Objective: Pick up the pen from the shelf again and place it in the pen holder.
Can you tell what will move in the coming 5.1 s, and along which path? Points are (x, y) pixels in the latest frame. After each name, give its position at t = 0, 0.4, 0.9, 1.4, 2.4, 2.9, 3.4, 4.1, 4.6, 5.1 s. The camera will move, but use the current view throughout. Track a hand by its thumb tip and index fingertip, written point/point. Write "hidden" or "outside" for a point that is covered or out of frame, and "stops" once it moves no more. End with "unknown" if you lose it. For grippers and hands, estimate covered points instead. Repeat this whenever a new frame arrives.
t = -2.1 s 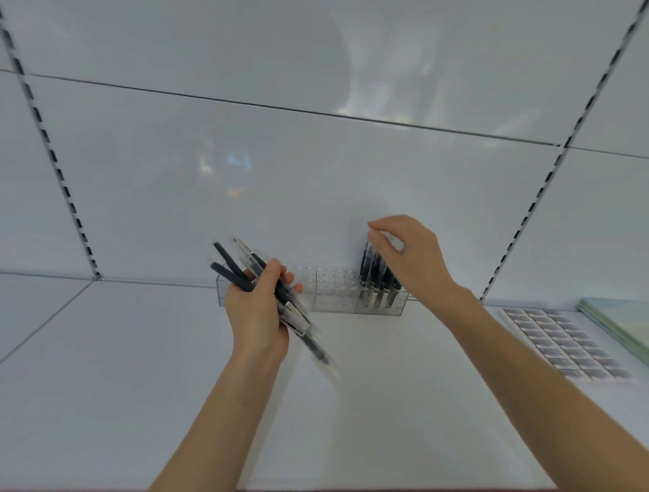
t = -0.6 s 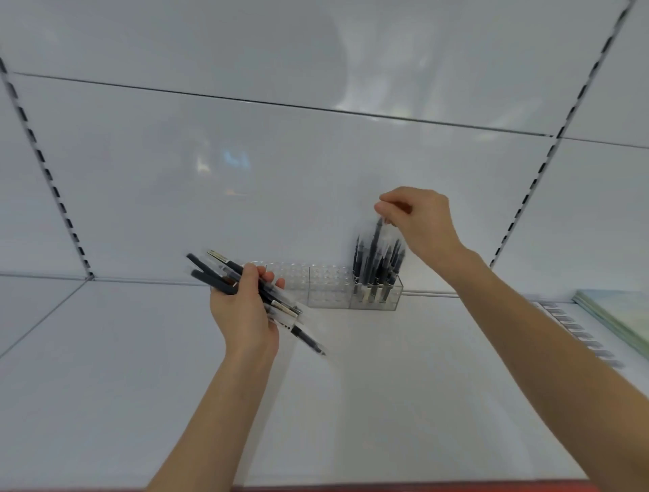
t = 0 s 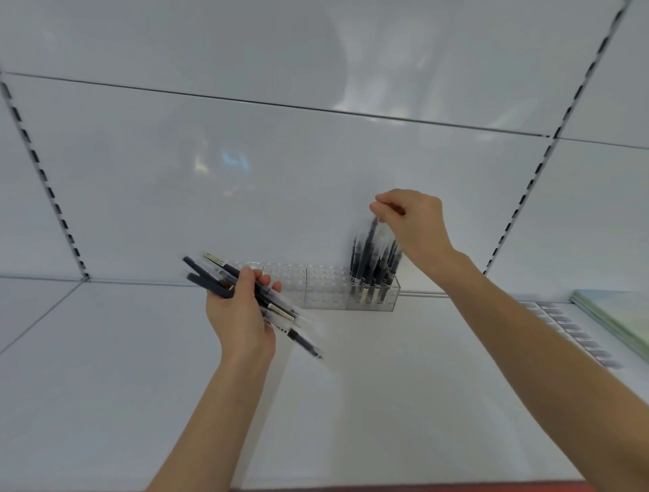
bunch of black pens: (249, 294) (249, 294) (248, 290) (221, 271) (254, 292) (278, 294) (286, 317) (285, 319) (262, 315) (263, 316)
black pen with clear cap: (369, 246) (362, 264) (361, 265) hidden hidden hidden hidden hidden hidden hidden
black pen with clear cap: hidden hidden hidden (313, 296) (349, 244) (341, 262) hidden hidden hidden hidden
black pen with clear cap: hidden hidden hidden hidden (264, 277) (304, 263) (335, 271) (336, 254) (355, 244) (352, 260)
left hand: (250, 264)/(249, 271) (250, 265)/(250, 270) (247, 258)/(250, 266) (232, 249)/(231, 253) (269, 272)/(268, 264) (301, 275)/(301, 265) (315, 286)/(320, 283) (312, 287)/(314, 287) (282, 282)/(287, 283) (285, 286)/(283, 282)
right hand: (376, 198)/(381, 208) (364, 219)/(366, 218) (367, 228)/(363, 222) (350, 297)/(350, 292) (357, 209)/(354, 200) (326, 214)/(325, 215) (353, 237)/(347, 220) (347, 218)/(344, 216) (363, 206)/(361, 198) (358, 217)/(355, 219)

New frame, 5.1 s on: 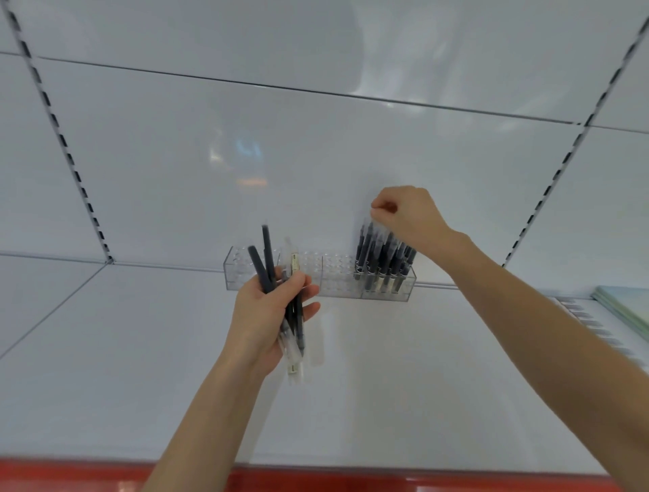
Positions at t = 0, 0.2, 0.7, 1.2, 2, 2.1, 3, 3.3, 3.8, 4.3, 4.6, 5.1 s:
bunch of black pens: (281, 300) (285, 298) (286, 302) (276, 295) (266, 301) (265, 301) (252, 292) (234, 290) (263, 279) (255, 290) (257, 294) (252, 292)
black pen with clear cap: hidden hidden (340, 266) (344, 279) (371, 234) (371, 234) (366, 255) hidden hidden hidden hidden hidden
black pen with clear cap: hidden hidden hidden hidden (302, 335) (307, 336) (315, 320) (308, 294) (338, 319) (371, 195) (360, 195) (347, 211)
black pen with clear cap: hidden hidden hidden hidden (264, 276) (264, 276) (249, 276) (226, 274) (266, 262) (258, 274) (261, 278) (255, 276)
black pen with clear cap: hidden hidden hidden hidden (253, 299) (253, 298) (247, 298) (232, 292) (259, 285) (250, 294) stops
left hand: (303, 272)/(301, 268) (310, 276)/(304, 267) (319, 285)/(320, 277) (307, 266)/(306, 269) (289, 283)/(286, 263) (289, 284)/(287, 258) (287, 277)/(280, 269) (269, 266)/(255, 263) (291, 268)/(294, 268) (278, 274)/(283, 275) (275, 274)/(282, 284) (270, 275)/(279, 283)
right hand: (376, 205)/(372, 207) (369, 211)/(365, 217) (361, 208)/(359, 209) (333, 288)/(324, 275) (373, 201)/(376, 182) (373, 200)/(375, 182) (366, 216)/(366, 221) (374, 213)/(368, 220) (331, 319)/(324, 311) (369, 191)/(370, 172) (350, 179)/(356, 163) (342, 179)/(347, 186)

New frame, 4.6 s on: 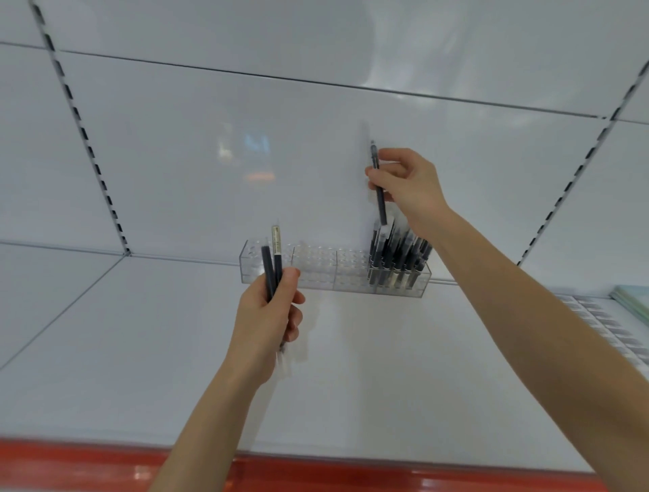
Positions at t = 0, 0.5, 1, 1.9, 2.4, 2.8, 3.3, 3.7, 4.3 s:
black pen with clear cap: (379, 190) (366, 206) (366, 216) (365, 242) (365, 249) (365, 249) hidden hidden hidden
black pen with clear cap: (279, 271) (273, 269) (284, 275) (294, 273) (336, 251) (336, 281) (376, 216) (371, 228) (366, 249)
black pen with clear cap: (272, 289) (267, 288) (277, 293) (279, 297) (293, 302) (260, 288) (282, 326) (291, 312) (300, 295)
left hand: (293, 267)/(300, 278) (289, 268)/(297, 277) (299, 278)/(306, 279) (302, 280)/(311, 274) (317, 274)/(330, 280) (283, 265)/(292, 270) (287, 272)/(309, 279) (294, 278)/(300, 265) (280, 272)/(256, 242)
right hand: (368, 173)/(374, 158) (360, 173)/(364, 180) (364, 198)/(367, 167) (378, 197)/(386, 216) (349, 208)/(349, 205) (360, 287)/(360, 288) (373, 181)/(377, 192) (375, 194)/(377, 173) (374, 208)/(369, 205)

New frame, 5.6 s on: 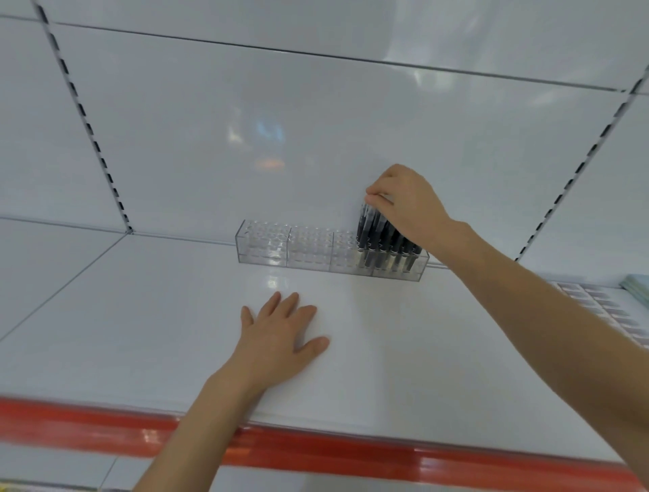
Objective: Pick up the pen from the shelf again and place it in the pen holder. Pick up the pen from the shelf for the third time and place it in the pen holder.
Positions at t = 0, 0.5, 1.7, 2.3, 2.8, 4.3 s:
left hand: (331, 336)/(316, 303) (285, 319)/(275, 297) outside outside outside outside
right hand: (370, 193)/(368, 194) (360, 226)/(354, 204) outside outside outside outside

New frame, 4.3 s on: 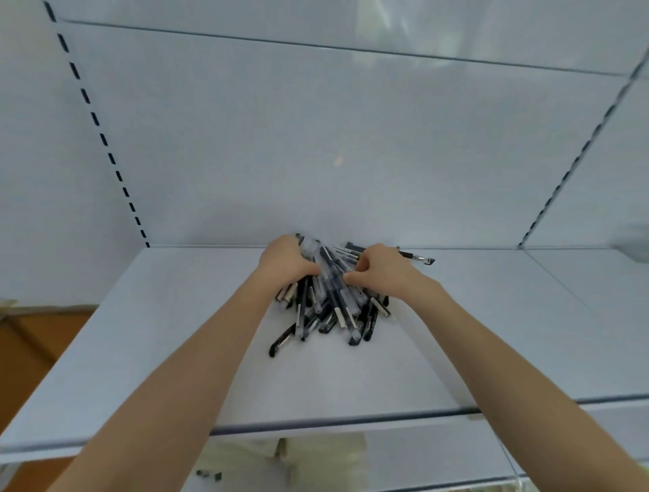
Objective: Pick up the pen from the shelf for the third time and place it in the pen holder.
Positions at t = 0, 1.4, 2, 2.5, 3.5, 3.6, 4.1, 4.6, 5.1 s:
bunch of assorted black pens: (324, 279) (453, 308) outside outside outside outside outside outside outside
black pen with clear cap: hidden (567, 283) outside outside outside outside outside outside hidden
left hand: (317, 269)/(301, 264) (480, 256)/(477, 268) outside outside outside outside outside outside outside
right hand: (345, 276)/(362, 284) (626, 305)/(614, 295) outside outside outside outside outside outside outside

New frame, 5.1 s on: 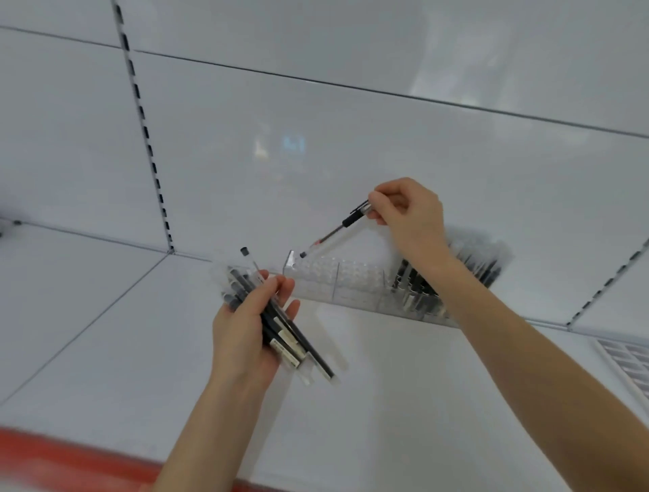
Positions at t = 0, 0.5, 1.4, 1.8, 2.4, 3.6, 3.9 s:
bunch of assorted black pens: (272, 323) (255, 327) (267, 324) (250, 327) (223, 332) (227, 334) (229, 329)
clear gel pen with black cap: (340, 227) (310, 212) (299, 236) stops
clear gel pen with black cap: (276, 299) (258, 306) (274, 291) (330, 225) (315, 214) (312, 237) (313, 234)
black pen with clear cap: hidden hidden hidden hidden (271, 329) (278, 330) (287, 315)
left hand: (279, 279)/(275, 273) (264, 282)/(257, 276) (266, 274)/(272, 273) (252, 282)/(248, 288) (232, 286)/(225, 288) (232, 291)/(224, 296) (234, 284)/(228, 289)
right hand: (374, 194)/(374, 195) (319, 169)/(319, 177) (305, 293)/(303, 310) (365, 231)/(361, 224) (319, 183)/(316, 169) (315, 204)/(311, 203) (329, 197)/(324, 189)

